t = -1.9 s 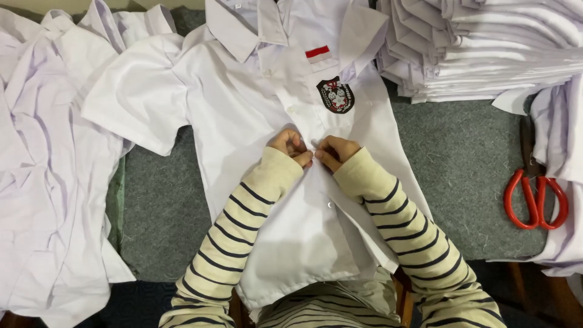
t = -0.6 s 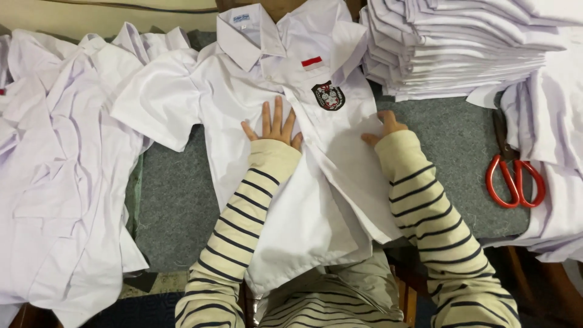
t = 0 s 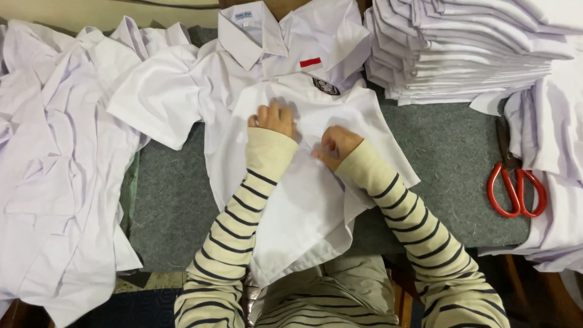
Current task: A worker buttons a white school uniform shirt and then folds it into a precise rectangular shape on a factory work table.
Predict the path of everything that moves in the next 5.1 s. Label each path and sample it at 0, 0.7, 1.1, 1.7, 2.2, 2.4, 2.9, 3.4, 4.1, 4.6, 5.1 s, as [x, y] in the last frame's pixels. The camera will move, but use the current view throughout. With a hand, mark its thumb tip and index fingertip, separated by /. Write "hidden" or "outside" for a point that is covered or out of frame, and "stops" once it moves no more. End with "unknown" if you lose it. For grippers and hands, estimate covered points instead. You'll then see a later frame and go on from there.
left hand: [294, 130]/[286, 121] [320, 166]/[314, 163] [318, 165]/[315, 162] [320, 164]/[318, 159] [318, 165]/[315, 160] [317, 163]/[310, 159] [315, 164]/[304, 158] [317, 163]/[302, 155] stops
right hand: [315, 154]/[324, 144] [326, 155]/[330, 155] [321, 155]/[327, 157] [326, 154]/[327, 157] [328, 153]/[327, 156] [328, 154]/[326, 157] [323, 164]/[324, 157] [319, 167]/[324, 157] [320, 165]/[326, 156] stops

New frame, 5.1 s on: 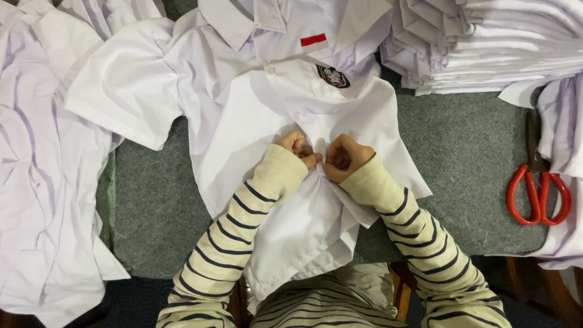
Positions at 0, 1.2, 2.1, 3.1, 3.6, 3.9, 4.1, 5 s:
white school uniform shirt with badge: [289, 108] [289, 109] [290, 107] [289, 108] [290, 109] [291, 110] [292, 110] [307, 162]
left hand: [318, 156]/[298, 150] [316, 153]/[296, 144] [318, 151]/[303, 144] [318, 157]/[300, 143] [316, 157]/[300, 141] [321, 161]/[305, 144] [323, 162]/[311, 140] [237, 298]/[219, 301]
right hand: [324, 167]/[333, 158] [325, 166]/[325, 147] [323, 164]/[327, 147] [324, 166]/[329, 148] [324, 162]/[327, 154] [326, 159]/[327, 155] [326, 153]/[326, 149] [488, 215]/[499, 222]

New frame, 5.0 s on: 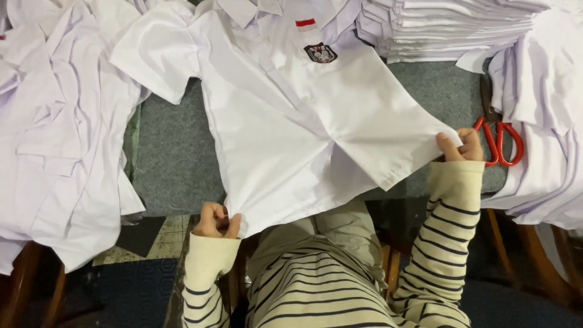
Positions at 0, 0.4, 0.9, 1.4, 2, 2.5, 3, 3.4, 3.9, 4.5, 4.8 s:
white school uniform shirt with badge: [296, 93] [300, 102] [300, 107] [300, 110] [301, 113] [301, 111] [303, 115] [303, 116] [301, 119] [298, 114] [300, 113]
left hand: [238, 217]/[222, 219] [261, 240]/[234, 210] [251, 219]/[233, 208] [258, 223]/[236, 205] [259, 221]/[241, 206] [259, 222]/[242, 206] [260, 226]/[245, 208] [259, 227]/[242, 212] [248, 234]/[239, 214] [250, 227]/[233, 212] [244, 213]/[222, 199]
right hand: [444, 137]/[453, 142] [434, 157]/[462, 141] [340, 197]/[348, 200] [328, 208]/[344, 183] [389, 243]/[415, 236] [287, 206]/[292, 173] [338, 223]/[339, 199] [378, 232]/[368, 220] [401, 210]/[401, 207] [360, 200]/[359, 197] [417, 161]/[428, 161]

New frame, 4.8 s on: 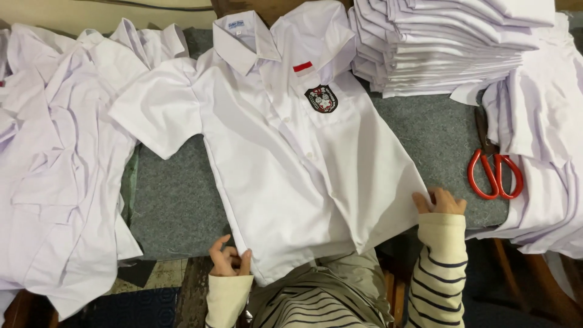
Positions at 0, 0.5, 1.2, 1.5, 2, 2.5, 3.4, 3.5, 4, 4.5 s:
white school uniform shirt with badge: [301, 150] [295, 171] [294, 183] [293, 188] [304, 225] [306, 224] [313, 237] [314, 237] [317, 245] [318, 246]
left hand: [247, 254]/[224, 240] [232, 258]/[206, 249] [217, 271]/[212, 266] [222, 257]/[217, 257] [181, 259]/[176, 252] [167, 178]/[159, 171] [163, 181]/[129, 162] [160, 189]/[123, 167] [160, 212]/[117, 183] [245, 154]/[242, 138]
right hand: [420, 197]/[431, 196] [405, 234]/[411, 233] [424, 264]/[420, 263] [396, 233]/[407, 230] [437, 255]/[445, 233] [443, 139]/[443, 138] [466, 146]/[484, 133] [477, 147]/[494, 134] [488, 153]/[505, 142] [394, 131]/[399, 116]

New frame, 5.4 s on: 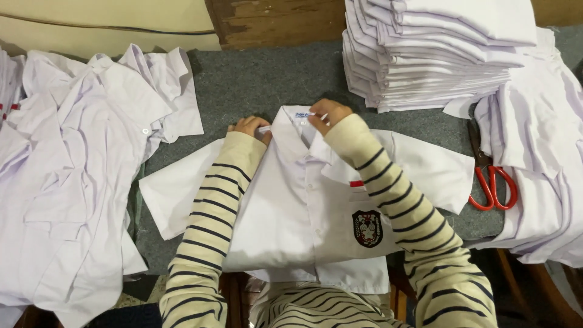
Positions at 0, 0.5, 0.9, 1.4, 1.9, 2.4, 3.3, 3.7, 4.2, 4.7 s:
left hand: [270, 133]/[267, 128] [269, 128]/[265, 123] [270, 126]/[272, 120] [270, 126]/[271, 122] [270, 116]/[266, 122] [185, 153]/[165, 155] [315, 124]/[313, 122] [324, 120]/[313, 118] [321, 118]/[316, 115] [316, 131]/[309, 123]
right hand: [311, 119]/[312, 111] [282, 114]/[286, 114] [285, 112]/[288, 113] [285, 106]/[285, 109] [285, 110]/[287, 109] [281, 111]/[287, 111] [314, 135]/[314, 127] [343, 128]/[347, 125] [340, 124]/[349, 122] [313, 184]/[312, 167]

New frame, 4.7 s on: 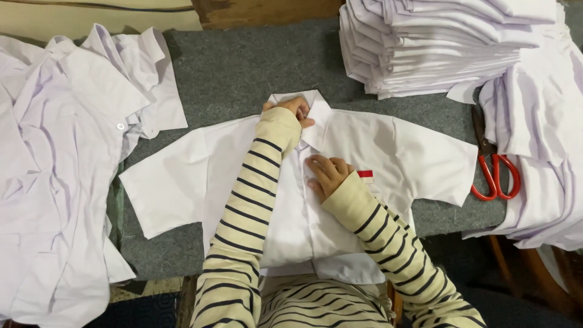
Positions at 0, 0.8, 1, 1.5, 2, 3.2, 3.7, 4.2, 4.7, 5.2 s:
white school uniform shirt with badge: [309, 237] [309, 243] [309, 244] [310, 241] [307, 245] [311, 253] [310, 256] [309, 258] [310, 254] [318, 291]
left hand: [312, 123]/[304, 115] [297, 141]/[295, 142] [301, 143]/[297, 142] [309, 141]/[297, 135] [300, 152]/[290, 131] [214, 263]/[206, 265] [202, 274]/[195, 271] [203, 273]/[192, 267] [209, 269]/[191, 260] [204, 284]/[193, 269]
right hand: [311, 183]/[309, 165] [309, 185]/[307, 164] [310, 184]/[305, 163] [313, 187]/[308, 161] [391, 158]/[401, 136] [412, 233]/[419, 238] [388, 231]/[365, 212] [435, 224]/[443, 205] [441, 231]/[438, 231] [424, 262]/[433, 258]

